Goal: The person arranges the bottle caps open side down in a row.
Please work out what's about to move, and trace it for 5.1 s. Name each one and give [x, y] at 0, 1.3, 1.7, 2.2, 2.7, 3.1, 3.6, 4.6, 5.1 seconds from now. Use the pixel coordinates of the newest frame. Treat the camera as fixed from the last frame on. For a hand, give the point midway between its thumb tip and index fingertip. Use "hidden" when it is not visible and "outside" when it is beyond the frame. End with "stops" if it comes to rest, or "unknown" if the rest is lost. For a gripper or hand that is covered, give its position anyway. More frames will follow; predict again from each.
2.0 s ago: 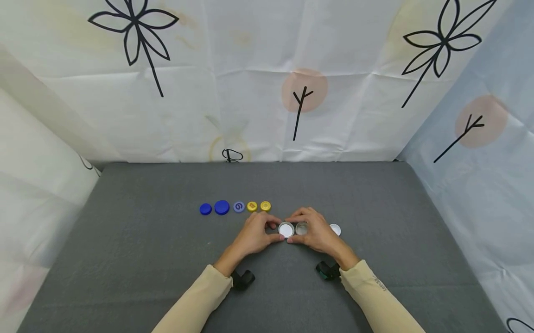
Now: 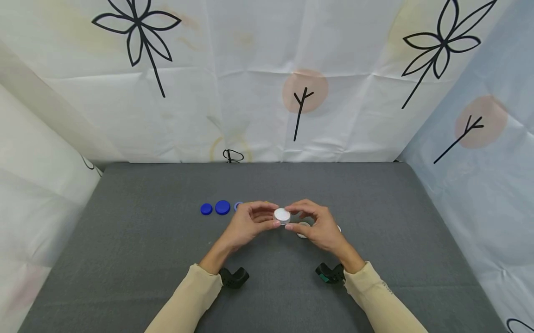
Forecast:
large off-white bottle cap: [304, 228] [304, 228] [304, 228] [304, 228] [304, 228] [304, 228] [304, 229] [289, 223] [278, 222]
left hand: [279, 218] [260, 228] [262, 229] [262, 230] [272, 232] [286, 229] [299, 232] [286, 225] [273, 224]
right hand: [285, 219] [279, 209] [279, 209] [279, 208] [288, 215] [303, 227] [304, 232] [288, 228] [278, 226]

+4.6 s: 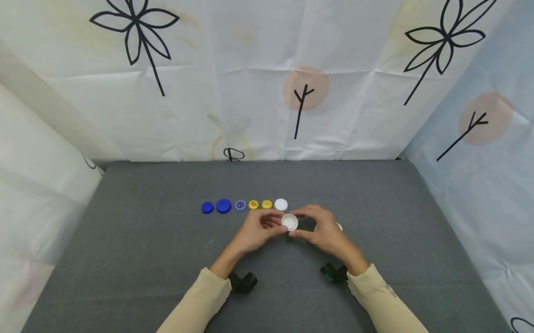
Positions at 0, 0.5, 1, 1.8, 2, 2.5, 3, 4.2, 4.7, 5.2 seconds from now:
large off-white bottle cap: [290, 222] [279, 221] [277, 217] [277, 216] [277, 217] [280, 219] [297, 206] stops
left hand: [286, 224] [273, 222] [271, 218] [272, 219] [272, 220] [275, 222] [271, 224] [285, 231] [303, 231] [313, 231]
right hand: [288, 226] [279, 225] [281, 218] [279, 220] [278, 220] [279, 224] [297, 210] [313, 223] [320, 232] [320, 233]

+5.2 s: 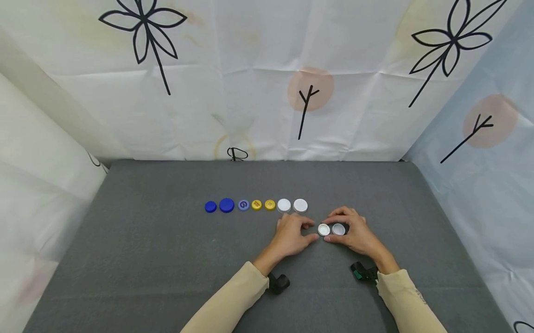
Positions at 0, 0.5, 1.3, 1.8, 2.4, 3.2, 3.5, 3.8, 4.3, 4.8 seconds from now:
small white cap with green print: [324, 229] [318, 224] [293, 221] [285, 219] [279, 218] [279, 217] [281, 216] [282, 218] [305, 210] [317, 205]
left hand: [316, 232] [313, 225] [289, 222] [281, 220] [275, 218] [275, 218] [277, 219] [278, 221] [274, 220] [279, 229]
right hand: [323, 233] [318, 227] [294, 224] [285, 222] [281, 218] [281, 219] [280, 219] [279, 222] [303, 214] [316, 208]

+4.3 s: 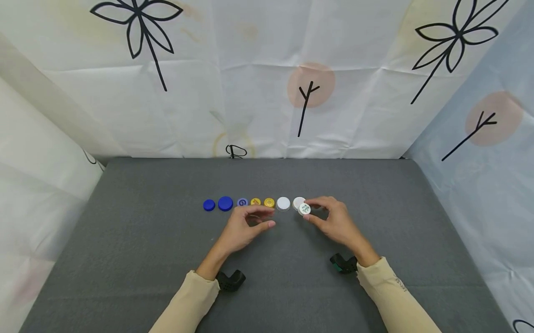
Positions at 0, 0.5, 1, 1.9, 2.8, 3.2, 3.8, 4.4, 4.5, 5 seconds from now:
small white cap with green print: [305, 209] [317, 204] stops
white cap with bold green logo: [339, 228] [339, 228] [339, 228] [339, 228] [329, 224] [309, 222] [283, 219] [280, 217] [280, 218] [279, 214]
left hand: [273, 220] [279, 228] [282, 230] [327, 231] [327, 227] [306, 225] [280, 221] [275, 218] [275, 218] [273, 215]
right hand: [302, 212] [316, 206] [317, 206] [340, 233] [330, 228] [309, 226] [283, 222] [280, 220] [281, 219] [282, 216]

